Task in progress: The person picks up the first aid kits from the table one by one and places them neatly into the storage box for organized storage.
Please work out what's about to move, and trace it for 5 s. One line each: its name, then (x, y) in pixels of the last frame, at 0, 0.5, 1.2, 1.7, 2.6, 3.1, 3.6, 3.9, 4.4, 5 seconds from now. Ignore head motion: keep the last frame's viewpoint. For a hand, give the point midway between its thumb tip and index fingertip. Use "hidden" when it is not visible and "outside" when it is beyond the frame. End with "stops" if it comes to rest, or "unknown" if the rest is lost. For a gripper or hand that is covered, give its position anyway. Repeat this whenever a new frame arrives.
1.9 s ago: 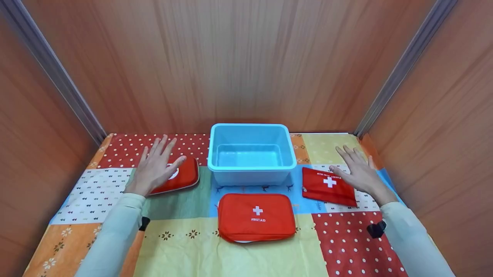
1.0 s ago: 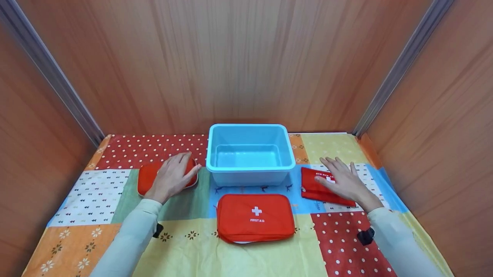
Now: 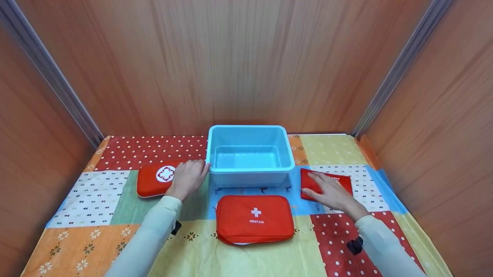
large red first aid zipper bag: (255, 219) (255, 219) (255, 219) (255, 219) (255, 219) (256, 218) (255, 218) (255, 219) (256, 221) (265, 213)
right hand: (303, 184) (298, 189) (286, 195) (281, 202) (281, 206) (283, 204) (283, 202) (283, 205) (284, 207) (293, 197)

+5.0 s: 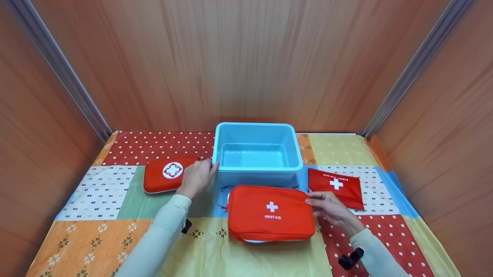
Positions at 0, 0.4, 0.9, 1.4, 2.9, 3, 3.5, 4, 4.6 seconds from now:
large red first aid zipper bag: (271, 213) (285, 201) (294, 179) (292, 159) (262, 144) (261, 144) (255, 146) (253, 148) (256, 154)
right hand: (301, 198) (316, 186) (328, 167) (328, 152) (292, 129) (289, 128) (278, 129) (273, 132) (276, 129)

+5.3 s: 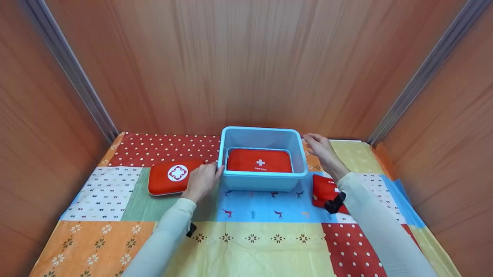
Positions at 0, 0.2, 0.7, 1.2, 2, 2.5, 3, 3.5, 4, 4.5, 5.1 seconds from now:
left hand: (219, 171) (219, 171) (218, 171) (207, 171) (165, 178) (154, 181) (154, 184) (153, 186) (152, 187) (151, 186) (150, 176)
right hand: (302, 136) (307, 141) (313, 154) (309, 158) (303, 159) stops

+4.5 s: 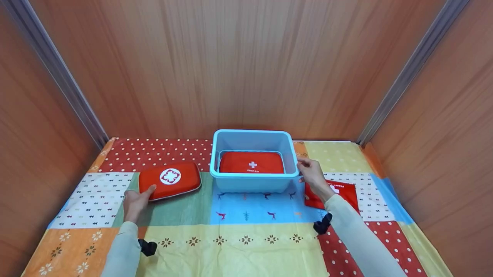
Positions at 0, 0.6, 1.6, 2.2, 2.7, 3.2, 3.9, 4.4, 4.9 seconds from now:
red hard-shell first aid case with round emblem: (170, 181) (174, 176) (177, 151) (199, 147) (217, 146) (231, 151) (242, 157) (249, 157) (259, 158)
left hand: (143, 191) (141, 182) (144, 156) (165, 149) (185, 145) (203, 145) (224, 150) (233, 152) (241, 155)

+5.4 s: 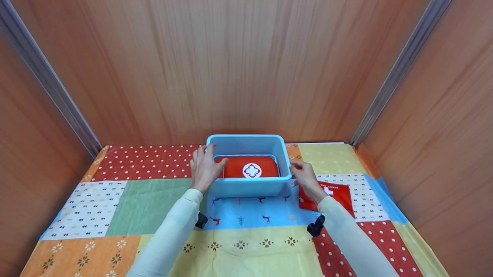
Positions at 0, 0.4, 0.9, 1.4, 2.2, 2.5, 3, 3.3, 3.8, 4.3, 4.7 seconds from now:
small flat red first aid pouch: (326, 197) (326, 197) (326, 197) (326, 197) (326, 197) (326, 197) (324, 197) (324, 196) (324, 195) (325, 189) (330, 179)
left hand: (218, 153) (197, 155) (192, 165) (200, 170) stops
right hand: (285, 164) (285, 164) (286, 164) (294, 164) (344, 185) (347, 199) (347, 209) (345, 210) (348, 204) (348, 196) (355, 183)

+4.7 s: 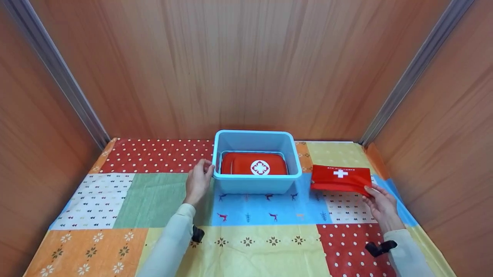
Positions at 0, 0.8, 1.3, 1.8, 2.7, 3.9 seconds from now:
small flat red first aid pouch: (340, 178) (342, 159) (336, 149) (305, 150) (274, 149) (266, 158)
right hand: (365, 183) (367, 156) (360, 146) (326, 145) (294, 139) (287, 156)

